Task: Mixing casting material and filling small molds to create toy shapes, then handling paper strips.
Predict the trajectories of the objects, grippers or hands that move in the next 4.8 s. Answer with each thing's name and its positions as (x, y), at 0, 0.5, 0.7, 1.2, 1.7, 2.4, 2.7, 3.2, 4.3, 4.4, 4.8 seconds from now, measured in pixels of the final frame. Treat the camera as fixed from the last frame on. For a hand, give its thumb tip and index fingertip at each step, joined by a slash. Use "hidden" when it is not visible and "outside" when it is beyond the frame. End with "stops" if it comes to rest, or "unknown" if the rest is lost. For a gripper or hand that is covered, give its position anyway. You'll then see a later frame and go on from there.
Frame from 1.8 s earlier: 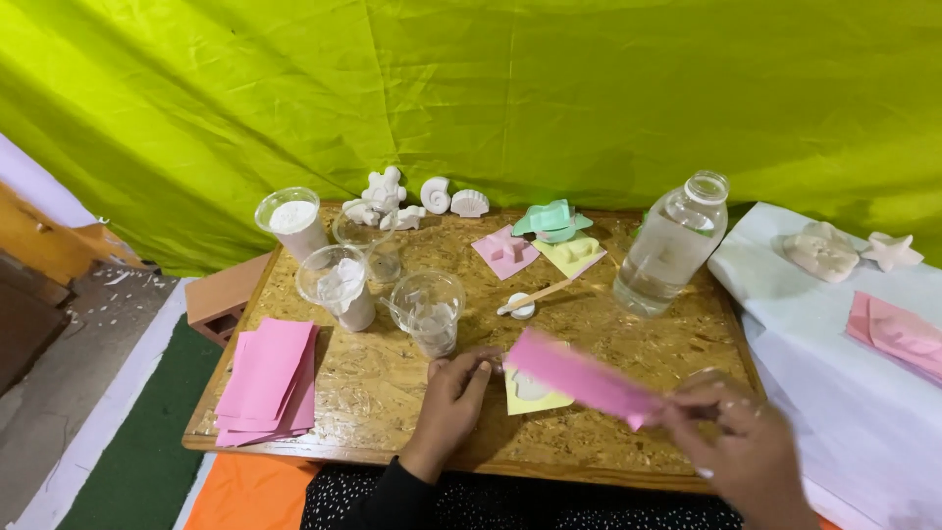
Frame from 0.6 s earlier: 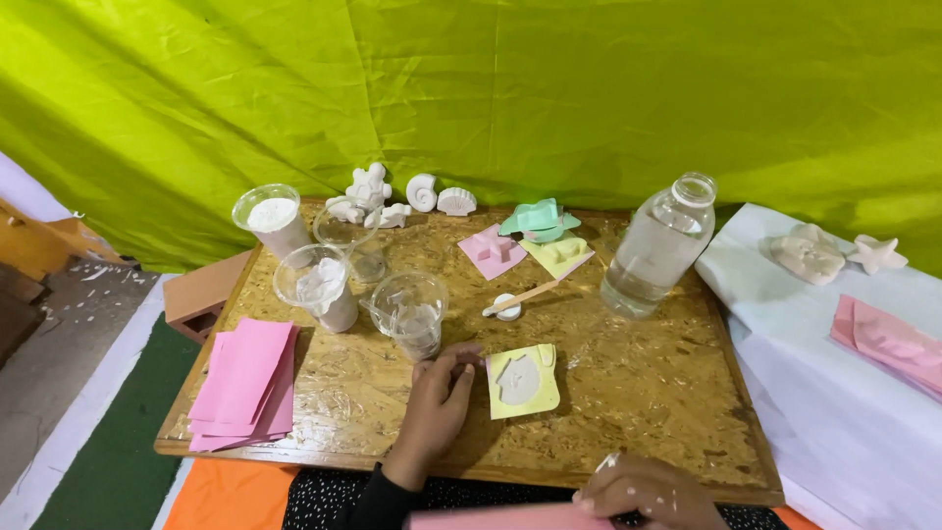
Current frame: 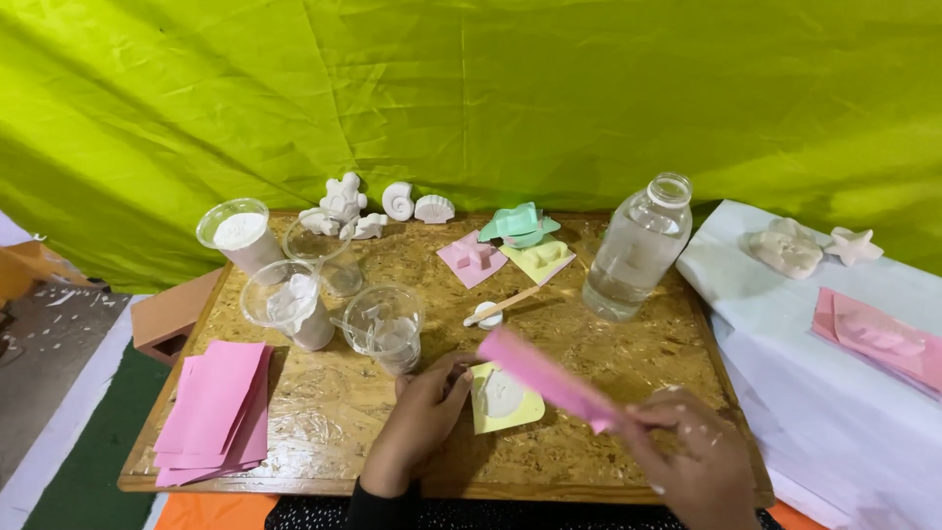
folded pink paper strip: (551, 380) (591, 361) (582, 397) (554, 514) (567, 373) (522, 488) (526, 439) outside (600, 349) (555, 426) (535, 473)
left hand: (470, 376)/(485, 359) (470, 372)/(475, 375) (470, 373)/(474, 379) (471, 376)/(473, 381) (471, 376)/(472, 379) (467, 377)/(470, 381) (468, 376)/(469, 387) (467, 372)/(467, 387) (466, 371)/(469, 381) stops
right hand: (618, 425)/(632, 420) (642, 416)/(652, 404) (585, 522)/(577, 507) (580, 523)/(569, 519) (634, 413)/(638, 398) (610, 469)/(600, 448) (594, 466)/(591, 451) outside (661, 399)/(669, 392) (624, 458)/(623, 441) (606, 488)/(597, 466)

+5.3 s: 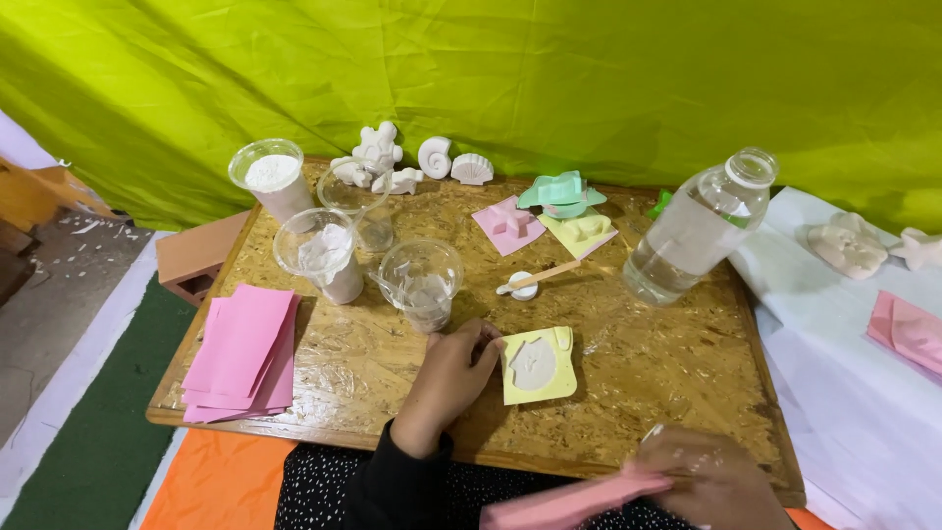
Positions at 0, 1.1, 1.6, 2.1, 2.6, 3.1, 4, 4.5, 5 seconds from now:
folded pink paper strip: (571, 503) (623, 352) (556, 473) (577, 454) (617, 347) (640, 333) (597, 365) (542, 474) (583, 512)
left hand: (503, 340)/(499, 352) (490, 364)/(489, 352) (477, 370)/(482, 370) (480, 366)/(481, 368) stops
right hand: (635, 491)/(627, 473) (686, 414)/(685, 402) (640, 473)/(632, 453) (665, 439)/(657, 425) (690, 403)/(697, 389) (680, 408)/(689, 387) (656, 431)/(664, 423) (618, 486)/(619, 474) (618, 523)/(603, 497)

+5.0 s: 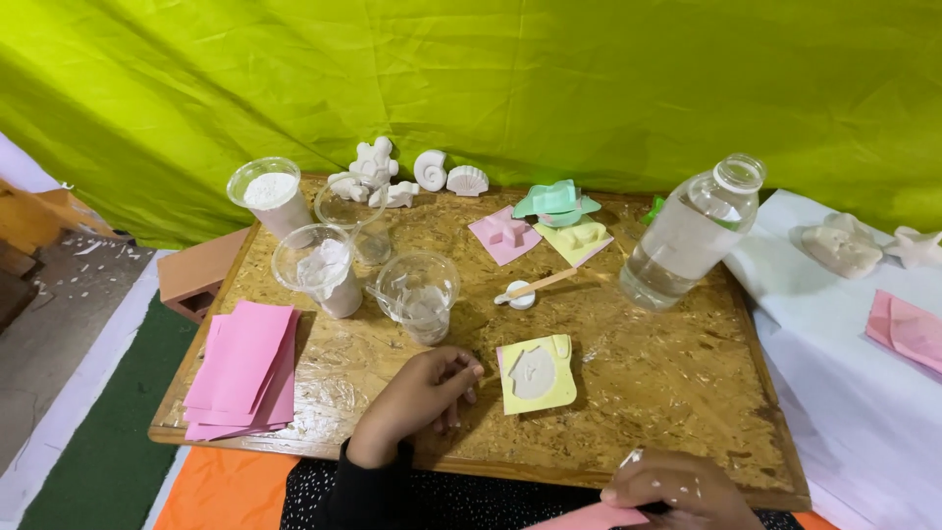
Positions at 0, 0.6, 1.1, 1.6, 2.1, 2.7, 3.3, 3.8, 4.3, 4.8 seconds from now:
folded pink paper strip: (586, 520) (602, 357) (606, 349) (604, 522) (542, 494) (648, 322) (528, 464) (529, 506) (565, 394) (615, 338)
right hand: (620, 529)/(605, 504) (666, 408)/(673, 388) (659, 417)/(672, 407) outside/(622, 515) (621, 491)/(616, 473) (695, 382)/(706, 376) (603, 492)/(599, 475) (608, 514)/(607, 486) (649, 428)/(654, 414) (665, 395)/(681, 388)

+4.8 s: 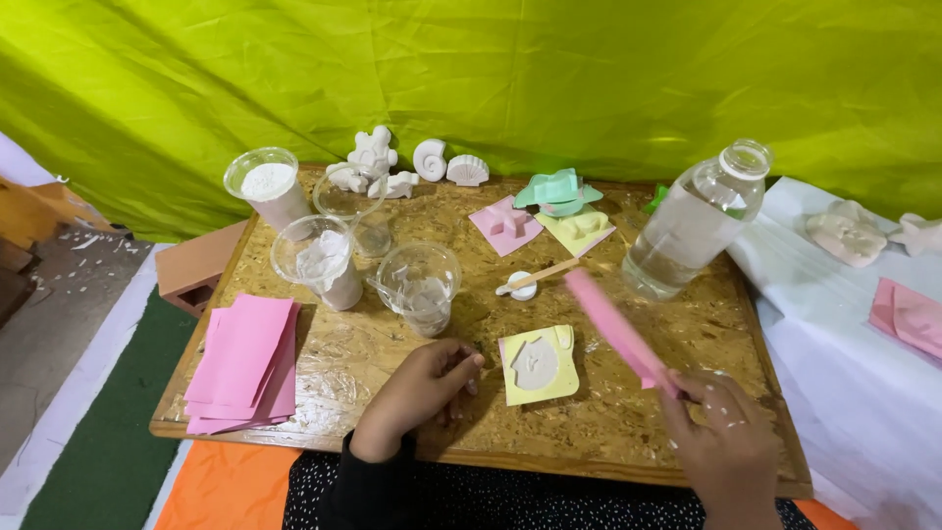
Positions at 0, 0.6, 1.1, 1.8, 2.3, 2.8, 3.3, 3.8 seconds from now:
folded pink paper strip: (618, 330) (579, 407) (542, 483) (540, 501) (549, 459) (627, 313) (626, 318) (602, 326)
left hand: (482, 358)/(478, 374) (483, 359)/(481, 375) (483, 359)/(481, 372) (483, 359)/(482, 376) (485, 361)/(486, 376) (494, 362)/(491, 344) (500, 359)/(509, 343) (506, 361)/(519, 345)
right hand: (669, 387)/(684, 379) outside (632, 471)/(629, 462) (625, 519)/(622, 495) (643, 468)/(642, 450) (636, 368)/(619, 361) (636, 377)/(631, 380) (623, 371)/(619, 356)

